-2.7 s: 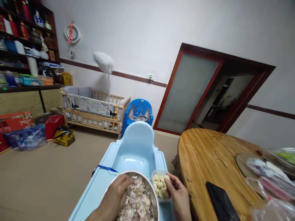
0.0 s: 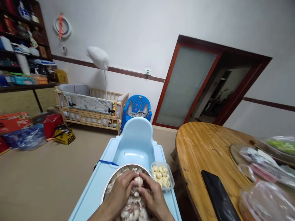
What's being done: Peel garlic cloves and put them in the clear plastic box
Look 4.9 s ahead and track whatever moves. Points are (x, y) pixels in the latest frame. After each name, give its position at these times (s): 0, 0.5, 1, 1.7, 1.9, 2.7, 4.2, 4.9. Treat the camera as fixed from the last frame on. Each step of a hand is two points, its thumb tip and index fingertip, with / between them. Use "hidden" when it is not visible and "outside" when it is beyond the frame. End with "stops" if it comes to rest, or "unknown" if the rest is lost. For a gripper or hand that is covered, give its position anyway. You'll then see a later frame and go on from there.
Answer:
left hand: (135, 178)/(141, 178) (136, 178)/(140, 176) (134, 178)/(139, 175) (134, 176)/(138, 175) (137, 179)/(140, 174) (138, 185)/(141, 179) (138, 178)/(141, 178) (138, 175)/(139, 175)
right hand: (140, 188)/(138, 173) (139, 186)/(136, 176) (140, 186)/(138, 177) (143, 181)/(137, 183) (141, 181)/(136, 181) (142, 177)/(139, 183) (141, 179)/(136, 182) (142, 185)/(135, 185)

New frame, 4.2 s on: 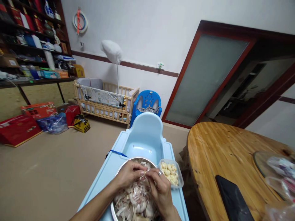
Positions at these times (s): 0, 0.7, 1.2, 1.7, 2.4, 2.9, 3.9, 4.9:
pale garlic clove: (144, 174) (143, 170) (145, 170) (146, 172) (147, 173) (149, 174) (147, 174) (153, 169)
left hand: (147, 173)/(150, 173) (147, 170)/(148, 170) (147, 169)/(147, 168) (143, 172)/(148, 164) (143, 172)/(144, 178) (143, 173)/(146, 178) (144, 175)/(144, 181) (139, 176)/(142, 180)
right hand: (150, 175)/(145, 176) (151, 180)/(144, 178) (149, 179)/(145, 175) (149, 173)/(147, 173) (148, 173)/(148, 175) (148, 173)/(150, 173) (148, 174)/(143, 169) (154, 172)/(154, 165)

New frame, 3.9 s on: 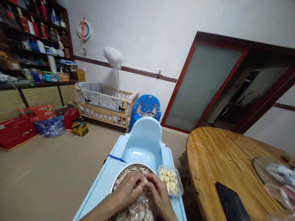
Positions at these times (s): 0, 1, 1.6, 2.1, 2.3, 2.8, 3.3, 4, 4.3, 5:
pale garlic clove: (145, 180) (152, 175) (146, 178) (144, 178) (146, 179) (151, 176) (148, 178) (148, 181) (152, 175) (162, 173)
left hand: (142, 182)/(143, 187) (138, 182)/(141, 187) (142, 178)/(145, 185) (139, 177)/(143, 181) (139, 176)/(143, 181) (140, 178)/(143, 182) (145, 179)/(149, 181) (141, 179)/(144, 183) (138, 179)/(144, 179) (142, 176)/(146, 177)
right hand: (147, 180)/(142, 175) (153, 178)/(153, 171) (147, 182)/(146, 179) (146, 183)/(145, 180) (145, 181)/(145, 175) (150, 176)/(149, 170) (146, 181)/(148, 178) (144, 185)/(148, 181) (151, 174)/(150, 169) (162, 173)/(161, 167)

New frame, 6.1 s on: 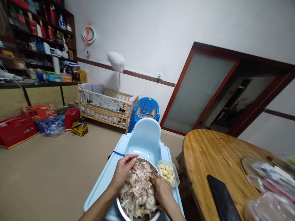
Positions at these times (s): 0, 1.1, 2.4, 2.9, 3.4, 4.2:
partial garlic bulb: hidden (151, 178) (153, 175) (154, 174) (152, 178) (149, 185)
yellowish garlic clove: hidden hidden hidden (146, 164) (149, 167) (151, 170)
left hand: (136, 157)/(139, 156) (144, 183)/(150, 174) (149, 178)/(151, 178) (149, 162)/(148, 167) (152, 162)/(151, 167) (153, 164)/(148, 171)
right hand: (155, 181)/(148, 180) (153, 181)/(152, 172) (156, 177)/(154, 170) (156, 174)/(153, 168) (154, 171)/(151, 167) (154, 172)/(150, 168)

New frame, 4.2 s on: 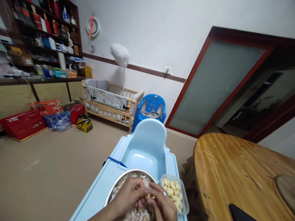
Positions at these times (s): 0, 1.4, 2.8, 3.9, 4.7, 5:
left hand: (151, 187)/(145, 195) (144, 192)/(147, 200) (142, 193)/(146, 200) (140, 189)/(142, 195) (139, 188)/(142, 195) (144, 191)/(147, 196)

